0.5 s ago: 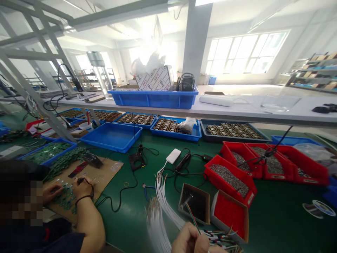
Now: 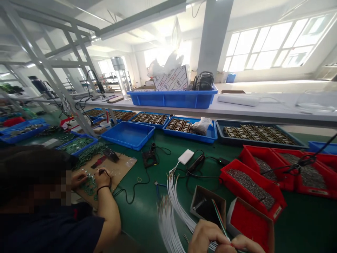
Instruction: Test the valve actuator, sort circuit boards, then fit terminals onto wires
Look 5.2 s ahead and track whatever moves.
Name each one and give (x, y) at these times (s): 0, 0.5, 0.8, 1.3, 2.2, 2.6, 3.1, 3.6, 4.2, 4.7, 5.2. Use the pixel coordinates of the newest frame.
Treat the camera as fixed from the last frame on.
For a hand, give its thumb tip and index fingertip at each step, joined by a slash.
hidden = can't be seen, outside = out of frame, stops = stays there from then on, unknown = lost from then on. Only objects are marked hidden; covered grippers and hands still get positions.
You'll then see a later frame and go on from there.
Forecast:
white cable with stripped ends: hidden (229, 236) (228, 243) (211, 236) hidden hidden hidden hidden hidden hidden hidden
small black sleeve: hidden hidden hidden hidden hidden hidden hidden hidden (235, 225) outside outside

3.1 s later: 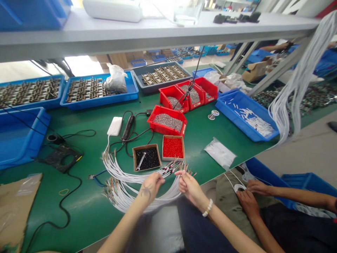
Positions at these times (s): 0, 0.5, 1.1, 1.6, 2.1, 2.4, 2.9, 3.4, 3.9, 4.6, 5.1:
white cable with stripped ends: (170, 199) (172, 203) (172, 203) (172, 208) (176, 212) (179, 213) (171, 207) (184, 205) (178, 201) (166, 206) (166, 208)
small black sleeve: hidden hidden (161, 161) (169, 181) (173, 189) (176, 188) (179, 187) hidden hidden hidden hidden
small red sleeve: hidden hidden hidden hidden hidden hidden hidden hidden (170, 153) (154, 163) (153, 164)
left hand: (164, 180)/(162, 180) (161, 159)/(159, 155) (158, 160)/(157, 159) (169, 183)/(170, 176) (173, 190)/(174, 186) (180, 196)/(178, 196) (172, 175)/(175, 176) (177, 150)/(175, 146) (170, 146)/(171, 146) (153, 162)/(155, 159) (153, 163)/(153, 159)
right hand: (181, 169)/(175, 174) (188, 168)/(178, 166) (177, 181)/(179, 197) (176, 187)/(179, 203) (179, 192)/(185, 211) (186, 189)/(181, 208) (180, 186)/(174, 189) (197, 176)/(184, 173) (197, 178)/(186, 172) (187, 194)/(175, 182) (186, 195)/(174, 183)

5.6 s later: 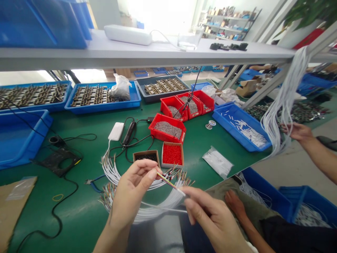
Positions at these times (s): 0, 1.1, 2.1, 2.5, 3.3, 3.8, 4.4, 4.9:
white cable with stripped ends: (168, 209) (174, 210) (142, 195) hidden hidden hidden hidden hidden
white cable with stripped ends: hidden hidden hidden hidden (161, 204) (172, 202) (172, 202) (174, 206)
small red sleeve: (157, 172) (174, 184) hidden hidden hidden hidden hidden hidden
small black sleeve: hidden hidden hidden hidden hidden (166, 169) (173, 179) (173, 185)
left hand: (155, 168)/(155, 164) (174, 184)/(172, 186) (137, 195)/(138, 199) (163, 204)/(160, 201) (158, 164)/(155, 160) (166, 166)/(165, 165) (172, 179)/(172, 175) (172, 183)/(173, 180)
right hand: (185, 198)/(174, 190) (183, 195)/(176, 185) (190, 168)/(189, 167) (177, 180)/(177, 182) (182, 175)/(171, 186) (182, 183)/(181, 200) (181, 193)/(180, 211) (184, 194)/(181, 214)

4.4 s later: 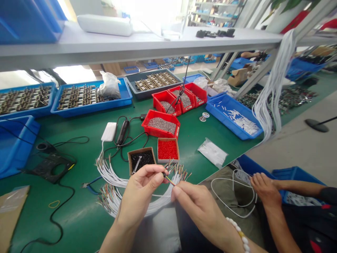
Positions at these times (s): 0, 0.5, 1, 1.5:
small black sleeve: (164, 174) (163, 180) (172, 180) (180, 181)
left hand: (163, 174)/(163, 170) (162, 178)/(164, 175) (170, 185)/(171, 187) (163, 160)/(166, 163)
right hand: (173, 187)/(174, 204) (176, 187)/(175, 207) (177, 191)/(171, 205) (180, 182)/(171, 182)

